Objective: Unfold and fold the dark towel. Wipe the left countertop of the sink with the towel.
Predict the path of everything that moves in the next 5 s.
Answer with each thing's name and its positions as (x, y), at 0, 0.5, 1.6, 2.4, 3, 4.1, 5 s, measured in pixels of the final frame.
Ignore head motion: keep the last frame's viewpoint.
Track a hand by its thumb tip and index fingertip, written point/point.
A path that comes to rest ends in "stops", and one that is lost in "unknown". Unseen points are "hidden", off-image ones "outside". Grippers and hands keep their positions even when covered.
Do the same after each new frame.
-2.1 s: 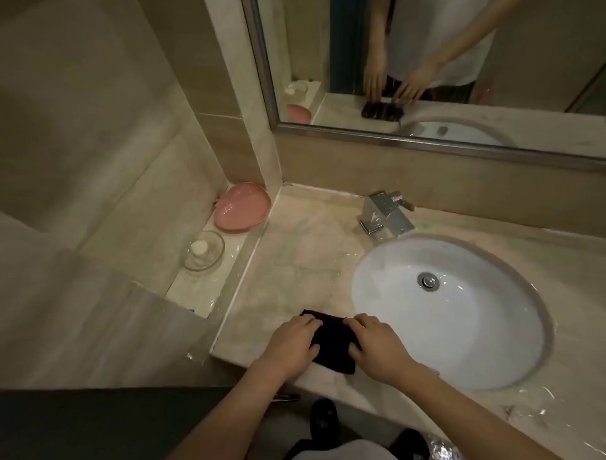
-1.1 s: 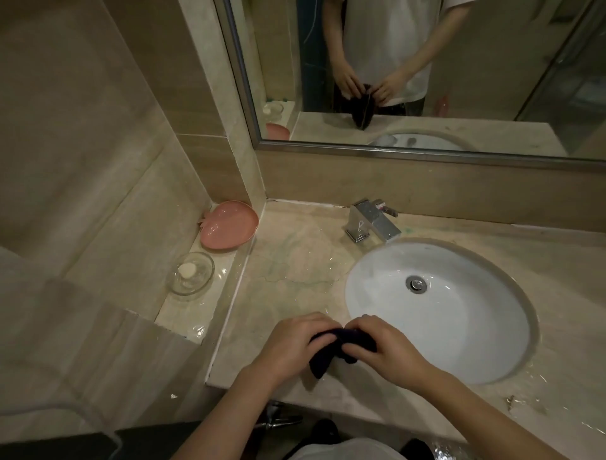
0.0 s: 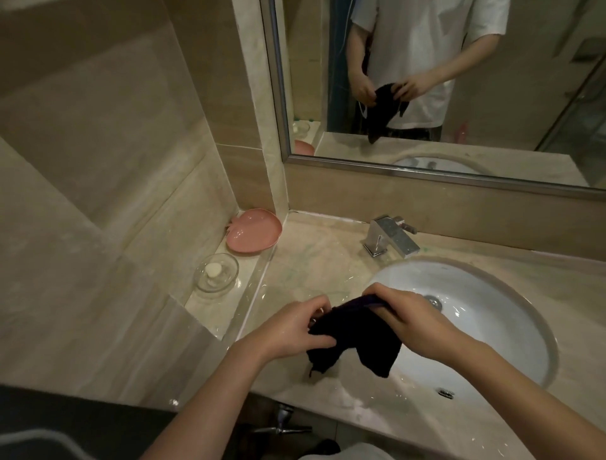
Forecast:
dark towel: (355, 332) (339, 350) (332, 347) (320, 324) (293, 290) (311, 284) (352, 283)
left hand: (337, 341)/(331, 325) (324, 334)/(324, 334) (284, 330)/(287, 321) (276, 313)/(272, 295) (272, 307)/(265, 294) (276, 298)/(271, 292) (276, 306)/(271, 293)
right hand: (372, 304)/(364, 308) (364, 327)/(365, 336) (306, 354)/(321, 324) (292, 346)/(287, 319) (267, 292)/(268, 277) (282, 295)/(284, 277) (341, 276)/(352, 266)

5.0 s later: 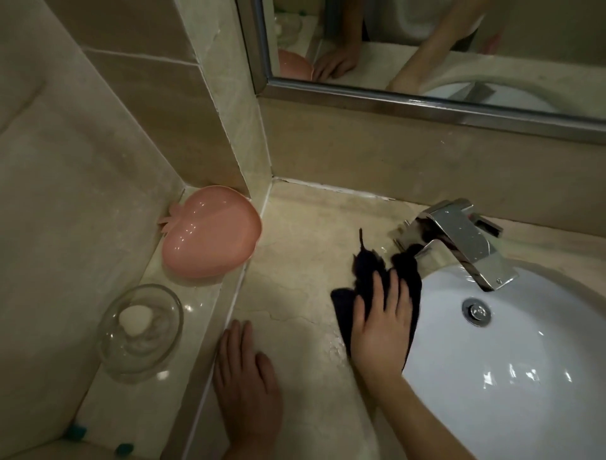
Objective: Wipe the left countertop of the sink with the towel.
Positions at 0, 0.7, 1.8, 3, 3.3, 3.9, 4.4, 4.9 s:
dark towel: (379, 308) (354, 262) (281, 438) outside outside outside outside outside
left hand: (259, 356)/(249, 327) (255, 353)/(246, 327) (218, 456)/(215, 415) outside/(288, 428) outside/(318, 428) outside/(473, 453) outside outside
right hand: (362, 298)/(377, 276) (329, 254)/(337, 229) (248, 422)/(261, 380) outside/(335, 443) outside outside (577, 454)/(572, 432) outside

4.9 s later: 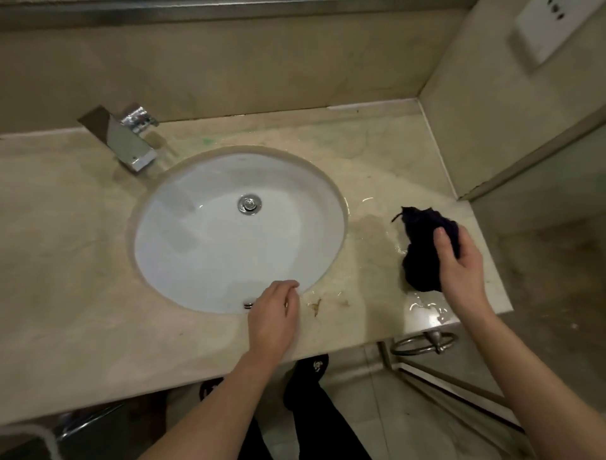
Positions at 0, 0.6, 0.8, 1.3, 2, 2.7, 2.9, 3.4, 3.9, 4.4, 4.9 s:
dark towel: (428, 248) (418, 256) (341, 257) (395, 255) (366, 276) (379, 244) (444, 196) (355, 189) (410, 123) (327, 162) (354, 115)
left hand: (287, 291)/(296, 285) (285, 288)/(296, 290) (282, 289)/(293, 287) (277, 289)/(290, 285) (282, 289)/(295, 287) (297, 276)/(307, 289) (333, 250)/(342, 258) (332, 226)/(340, 240) stops
right hand: (438, 231)/(432, 221) (400, 271)/(418, 250) (331, 275)/(341, 256) (404, 240)/(403, 232) (359, 291)/(368, 277) (391, 230)/(391, 220) (457, 183)/(458, 176) (349, 201)/(347, 186) (409, 131)/(411, 120) (331, 163)/(324, 150) (351, 121)/(353, 109)

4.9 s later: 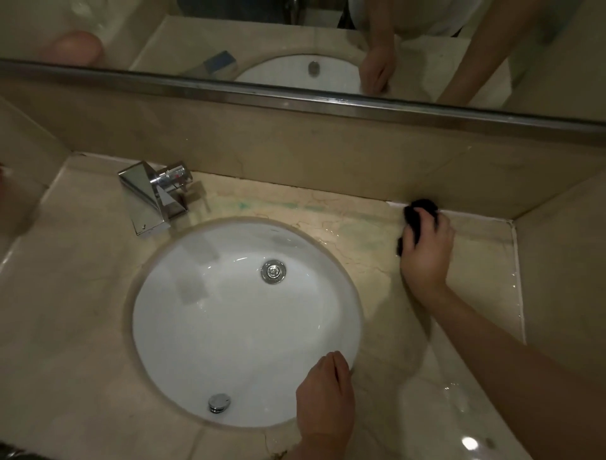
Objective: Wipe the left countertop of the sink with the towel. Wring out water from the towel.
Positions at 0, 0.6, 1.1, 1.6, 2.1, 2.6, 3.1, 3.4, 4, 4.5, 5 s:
dark towel: (417, 222) (375, 216) (288, 199) (210, 218) (197, 362) (130, 347) (101, 359) (92, 402) (46, 435) (134, 350) outside
left hand: (335, 358)/(338, 378) (341, 370)/(343, 389) (169, 342)/(163, 328) (153, 353)/(151, 327) (162, 356)/(173, 333) (106, 315)/(163, 310) (103, 356)/(162, 349) outside/(148, 417) outside (162, 404)/(156, 378) outside/(40, 443)
right hand: (410, 229)/(418, 215) (377, 216)/(383, 201) (289, 206)/(291, 190) (208, 225)/(200, 216) (189, 372)/(190, 321) (130, 359)/(136, 336) (108, 387)/(112, 351) (70, 328)/(101, 344) outside/(1, 413) (102, 274)/(103, 346) outside

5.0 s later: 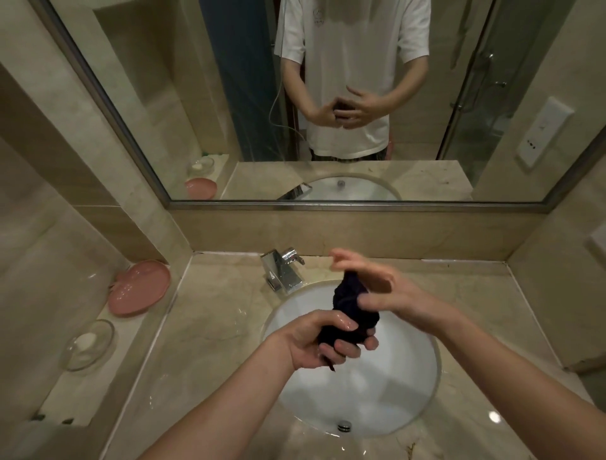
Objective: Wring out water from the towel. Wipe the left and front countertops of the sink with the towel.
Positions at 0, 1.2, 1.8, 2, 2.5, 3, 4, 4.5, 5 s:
dark towel: (349, 313) (355, 334) (356, 344) (350, 356) (368, 352) (374, 352) (273, 366) (199, 377) (200, 377)
left hand: (365, 330)/(376, 333) (341, 311)/(364, 329) (354, 329)/(366, 341) (363, 316)/(374, 324) (355, 355)/(374, 344) (356, 341)/(374, 339) (271, 354)/(263, 349) (179, 359)/(183, 351) (172, 376)/(177, 363)
right hand: (352, 300)/(329, 272) (348, 287)/(351, 324) (367, 293)/(361, 326) (335, 317)/(342, 347) (354, 339)/(358, 337) (351, 331)/(348, 329) (288, 345)/(284, 341) (210, 370)/(212, 354) (229, 378)/(222, 373)

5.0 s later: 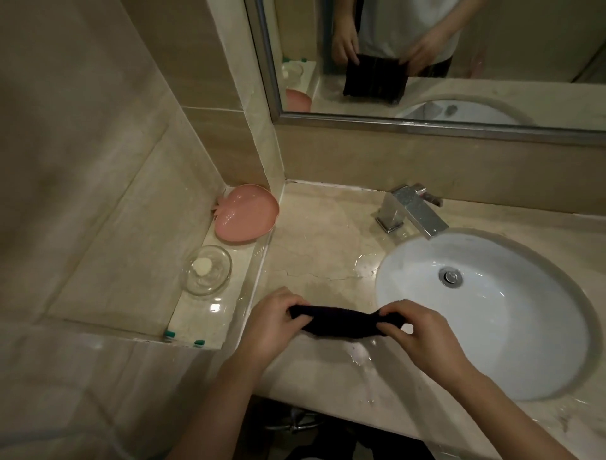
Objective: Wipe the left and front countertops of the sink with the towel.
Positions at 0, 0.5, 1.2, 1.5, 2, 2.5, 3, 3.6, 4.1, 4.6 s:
dark towel: (345, 322) (337, 316) (302, 287) (358, 264) (316, 297) (298, 237) (344, 233) (315, 267) (355, 256) (326, 303)
left hand: (310, 315)/(313, 303) (295, 296)/(288, 280) (276, 299)/(267, 282) (278, 301)/(272, 285) (282, 276)/(283, 262) (285, 269)/(276, 253) (284, 273)/(277, 256) (287, 271)/(279, 259) (288, 272)/(282, 259) (292, 283)/(285, 262)
right hand: (379, 327)/(376, 322) (365, 325)/(366, 299) (278, 285)/(283, 260) (340, 254)/(353, 235) (293, 299)/(289, 273) (280, 228)/(286, 210) (340, 221)/(353, 207) (296, 261)/(299, 240) (349, 244)/(359, 228) (309, 295)/(311, 270)

